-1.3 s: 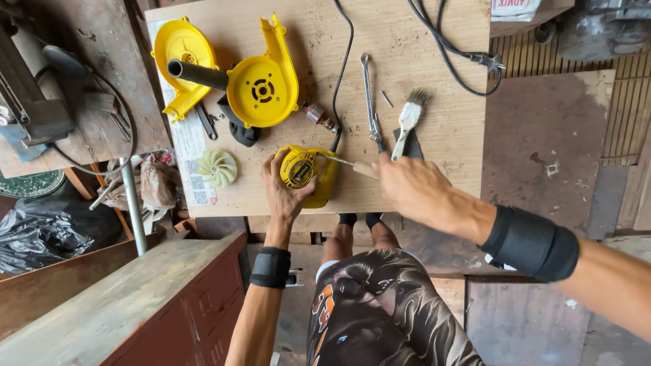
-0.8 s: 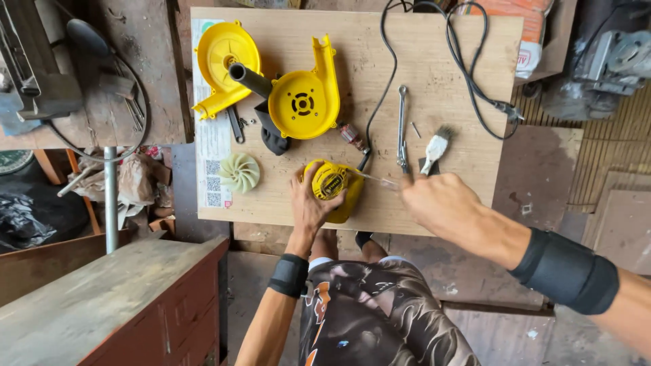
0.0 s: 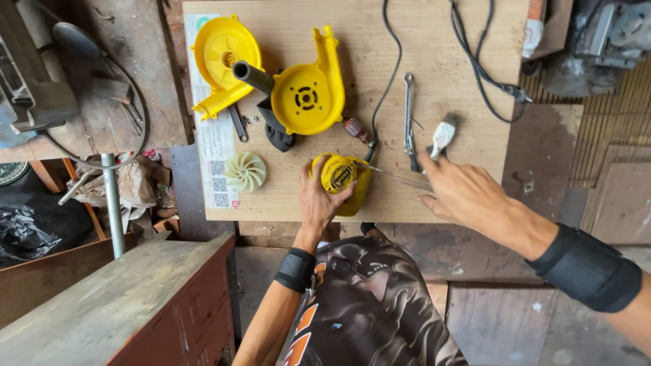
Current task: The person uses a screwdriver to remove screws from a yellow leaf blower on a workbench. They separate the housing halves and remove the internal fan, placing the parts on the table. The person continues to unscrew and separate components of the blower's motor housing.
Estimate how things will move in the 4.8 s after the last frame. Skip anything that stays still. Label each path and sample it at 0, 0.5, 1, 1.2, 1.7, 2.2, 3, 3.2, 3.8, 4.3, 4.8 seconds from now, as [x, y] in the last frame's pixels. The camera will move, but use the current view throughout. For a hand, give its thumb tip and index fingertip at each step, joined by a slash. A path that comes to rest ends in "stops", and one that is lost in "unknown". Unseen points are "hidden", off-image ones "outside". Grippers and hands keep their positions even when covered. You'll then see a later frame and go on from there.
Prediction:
yellow blower motor housing: [343, 180] [341, 182] [342, 183] [343, 182] [349, 182] [351, 180] [351, 184] [347, 183] [349, 203] [344, 184] [345, 184]
wooden-handled screwdriver: [415, 183] [402, 178] [408, 190] [403, 190] [407, 200] [404, 202] [407, 205] [418, 207] [415, 221] [408, 203] [409, 192]
left hand: [353, 183]/[327, 155] [351, 182]/[324, 159] [351, 188]/[333, 162] [354, 188]/[336, 162] [359, 192]/[346, 166] [361, 195]/[351, 170] [359, 197]/[347, 173] [360, 197]/[345, 182] [358, 224]/[355, 220] [358, 199]/[343, 182] [355, 193]/[345, 168]
right hand: [431, 197]/[438, 169] [421, 188]/[424, 176] [428, 200]/[413, 172] [426, 210]/[433, 189] [425, 209]/[426, 205] [420, 222]/[422, 201] [426, 219]/[425, 220] [436, 231]/[433, 214] [431, 240]/[432, 222] [425, 225]/[428, 199] [428, 201]/[428, 179]

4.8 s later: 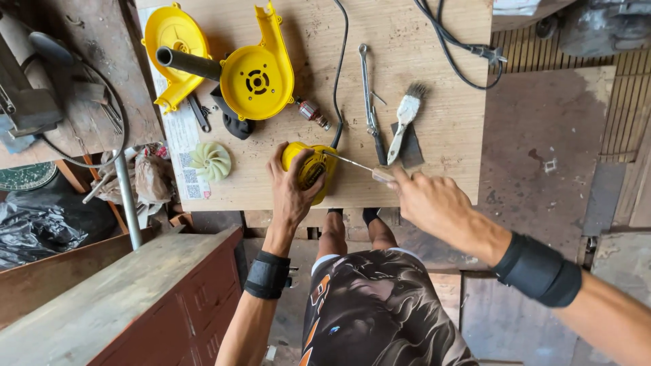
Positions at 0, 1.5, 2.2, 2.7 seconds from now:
wooden-handled screwdriver: [377, 175] [364, 176] [361, 172] [370, 187]
right hand: [397, 184]/[399, 160] [386, 179]/[387, 193] [381, 178]/[396, 173] [391, 203]/[399, 188]

